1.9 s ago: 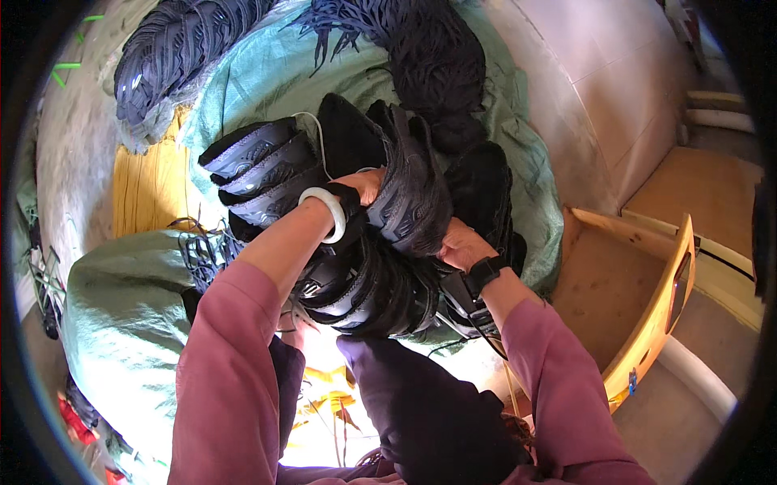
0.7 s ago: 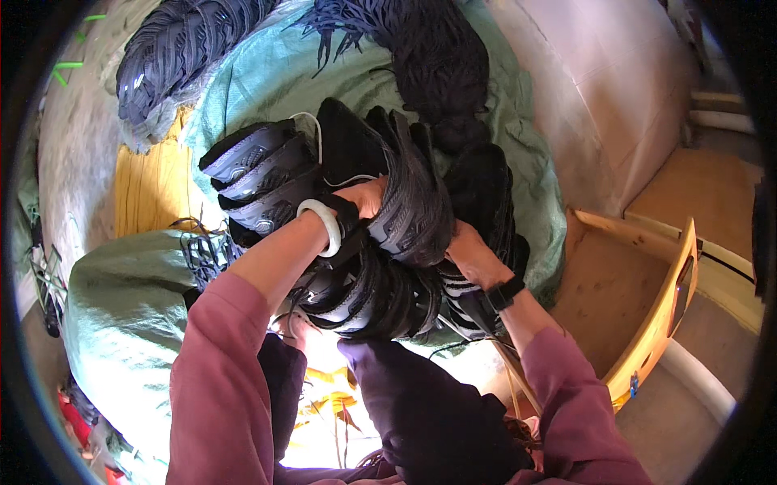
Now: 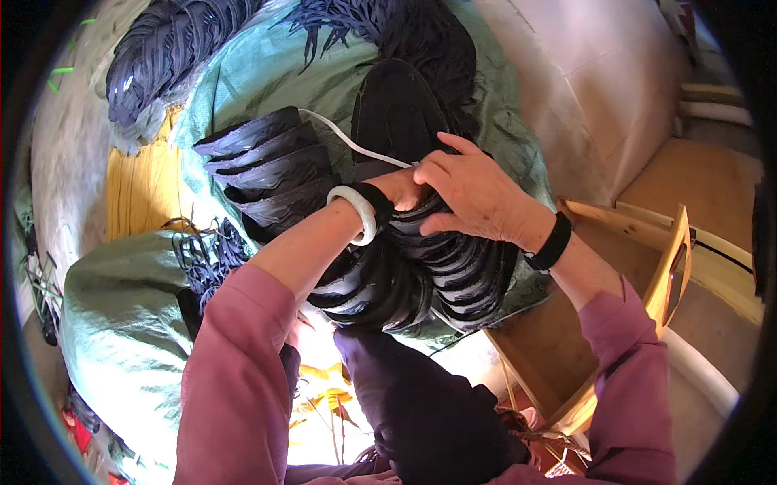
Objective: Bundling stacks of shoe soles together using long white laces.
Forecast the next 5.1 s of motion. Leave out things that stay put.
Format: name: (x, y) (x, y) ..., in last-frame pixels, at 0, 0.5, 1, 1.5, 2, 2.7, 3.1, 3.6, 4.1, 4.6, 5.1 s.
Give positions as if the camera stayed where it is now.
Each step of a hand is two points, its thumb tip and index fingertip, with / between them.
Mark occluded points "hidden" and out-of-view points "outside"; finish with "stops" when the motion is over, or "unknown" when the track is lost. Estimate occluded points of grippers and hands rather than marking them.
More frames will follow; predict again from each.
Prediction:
stack of black shoe uppers: (303, 200) (303, 200) (303, 200) (303, 200) (303, 200) (303, 200) (316, 238) (351, 257) (347, 237) stops
stack of black shoe uppers: (455, 242) (449, 238) (406, 232) (371, 239) (371, 239) (371, 239) (371, 239) (438, 207) (436, 192) stops
long white lace: (358, 148) (379, 149) (317, 69) (315, 60) (386, 111) (353, 82) (374, 58) (399, 50) (379, 20) (396, 69) (385, 94)
left hand: (424, 197)/(436, 190) (365, 110)/(374, 99) (242, 3)/outside (262, 15)/(283, 9) (418, 81)/(443, 81) (262, 130)/(266, 97) (305, 216)/(318, 193) (364, 244)/(357, 228) (334, 81)/(359, 76) (373, 132)/(379, 148) (368, 142)/(371, 153)
right hand: (429, 219)/(425, 183) (434, 231)/(442, 211) (381, 153)/(387, 141) (353, 111)/(338, 121) (323, 118)/(312, 104) (340, 74)/(331, 94) (373, 45)/(360, 51) outside outside/(349, 8) outside/(408, 12) (413, 57)/(425, 52)

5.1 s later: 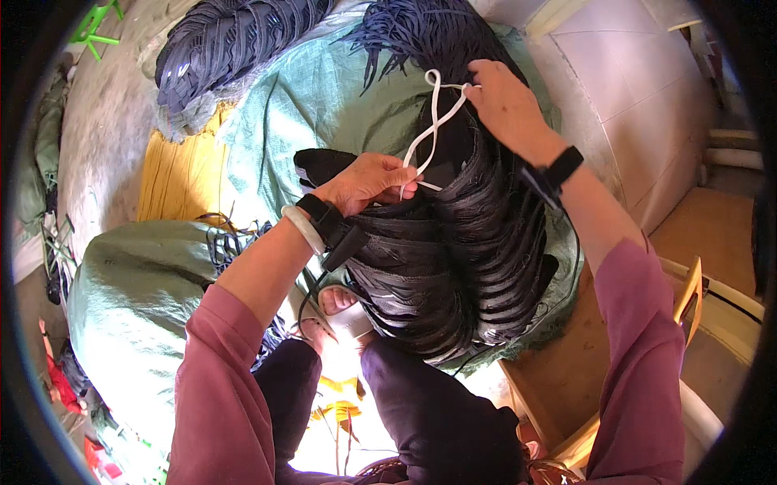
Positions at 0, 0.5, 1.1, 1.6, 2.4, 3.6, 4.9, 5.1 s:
long white lace: (433, 124) (434, 138) (437, 147) (434, 163) (415, 200) (400, 193) (439, 174) (425, 188)
left hand: (417, 170)/(417, 181) (417, 178)/(410, 184) (422, 188)/(416, 199) (406, 155)/(412, 169) (368, 171)/(361, 179) (358, 140)/(356, 159) (427, 215)/(421, 222) (424, 206)/(417, 215)
right hand: (468, 94)/(478, 89) (424, 184)/(427, 187) (435, 198)/(436, 194) (452, 193)/(449, 184) (430, 153)/(412, 157) (425, 199)/(425, 193) (430, 196)/(431, 189) (432, 205)/(434, 188)

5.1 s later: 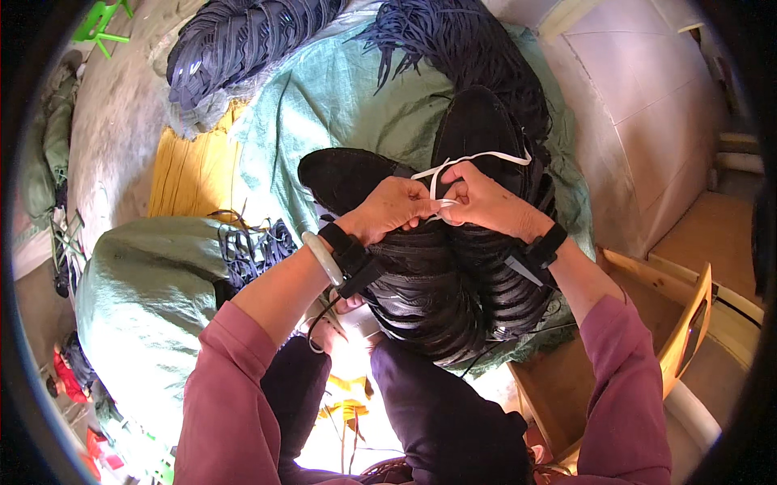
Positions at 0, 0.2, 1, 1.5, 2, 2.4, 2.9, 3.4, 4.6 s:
long white lace: (437, 188) (435, 189) (444, 210) (443, 207) (437, 211) (442, 210) (441, 214) (437, 213) (434, 207)
right hand: (444, 205)/(445, 189) (448, 211)/(444, 187) (444, 227)/(453, 217) (449, 220)/(450, 208) (451, 218)/(450, 209) (454, 204)/(453, 199) (444, 223)/(448, 226) (440, 218)/(438, 197) (446, 222)/(451, 216)

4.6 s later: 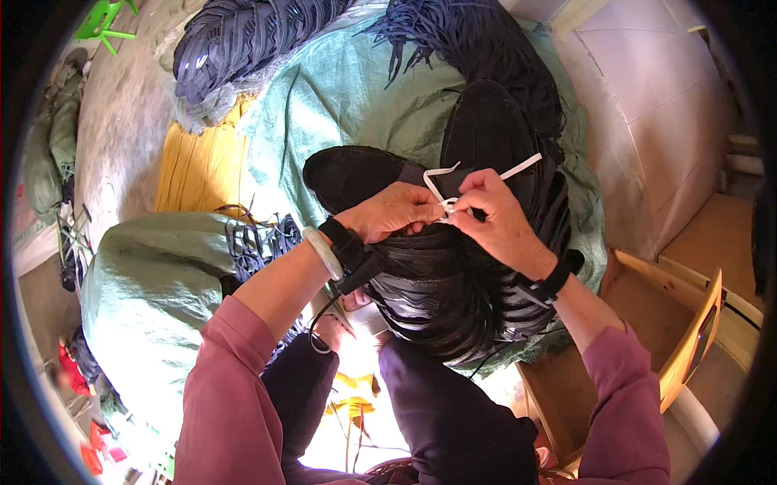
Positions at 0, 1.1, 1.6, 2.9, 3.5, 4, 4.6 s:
stack of black shoe uppers: (419, 273) (419, 273) (424, 276) (424, 270) (385, 227) (352, 287) (362, 314)
stack of black shoe uppers: (516, 236) (516, 236) (516, 236) (527, 231) (518, 178) (391, 89) (340, 204)
long white lace: (447, 204) (437, 194) (447, 205) (452, 179) (465, 228) (250, 254) (268, 269)
left hand: (444, 211)/(440, 219) (428, 150)/(418, 172) (438, 134)/(434, 163) (453, 218)/(451, 210) (478, 249)/(462, 242) (313, 240)/(320, 253) (286, 269)/(292, 279)
right hand: (459, 219)/(464, 213) (446, 227)/(445, 226) (482, 216)/(492, 240) (493, 324)/(487, 328) (524, 304)/(507, 300) (540, 242)/(526, 237) (495, 262)/(490, 256)

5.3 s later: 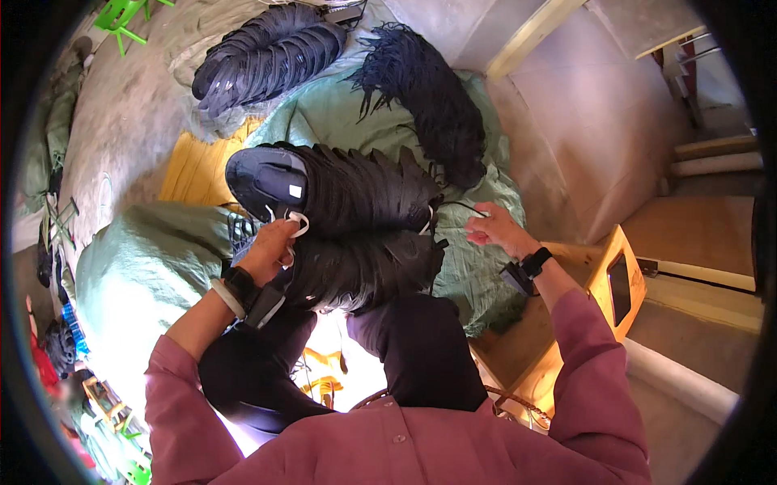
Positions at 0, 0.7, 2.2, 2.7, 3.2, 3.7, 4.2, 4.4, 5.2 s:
stack of black shoe uppers: (346, 190) (345, 188) (362, 188) stops
left hand: (295, 224)/(294, 233) (277, 218)/(278, 224) (327, 205)/(331, 195) (373, 272)/(392, 255) (314, 316)/(322, 295) (306, 332)/(308, 310) (306, 332)/(313, 314) (337, 298)/(342, 285) (430, 216)/(435, 215)
right hand: (471, 219)/(473, 208) (449, 208)/(449, 202) (450, 210)/(450, 203) (421, 233)/(429, 232) (434, 233)/(438, 234) (449, 237)/(453, 241) (444, 245)/(448, 253) (439, 248)/(443, 252) (494, 182)/(486, 182)

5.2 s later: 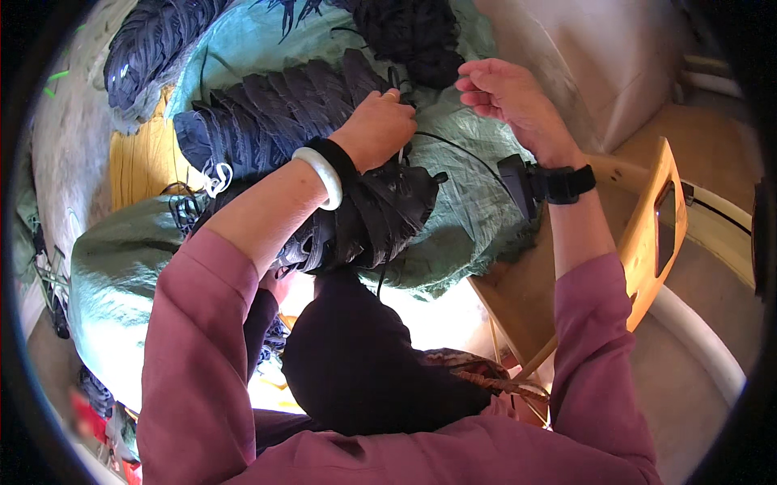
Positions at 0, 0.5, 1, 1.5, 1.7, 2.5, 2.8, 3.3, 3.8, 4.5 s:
stack of black shoe uppers: (346, 221) (346, 221) (346, 221) (346, 221) (289, 218) (261, 235) (264, 235) (272, 225) (290, 219) (327, 222)
stack of black shoe uppers: (291, 118) (285, 108) (279, 110) (273, 110) (270, 107) (269, 124) (269, 129) (277, 126) (288, 122) (304, 118)
long white lace: (218, 181) (218, 181) (382, 154) (389, 141) (395, 143) (233, 186) (234, 184) (234, 184) (234, 183) (234, 173)
left hand: (391, 136)/(399, 133) (373, 141)/(381, 135) (370, 144)/(375, 140) (364, 144)/(368, 130) (359, 144)/(358, 130) (223, 187)/(227, 176) (229, 202)/(229, 200) (230, 197)/(231, 191) (237, 185)/(233, 182) (228, 176)/(223, 177)
right hand: (472, 74)/(461, 76) (416, 145)/(409, 144) (392, 163)/(385, 157) (401, 143)/(404, 153) (414, 137)/(427, 152) (405, 152)/(398, 151) (409, 151)/(401, 150) (414, 158)/(406, 154) (419, 139)/(409, 143) (403, 143)/(405, 140)

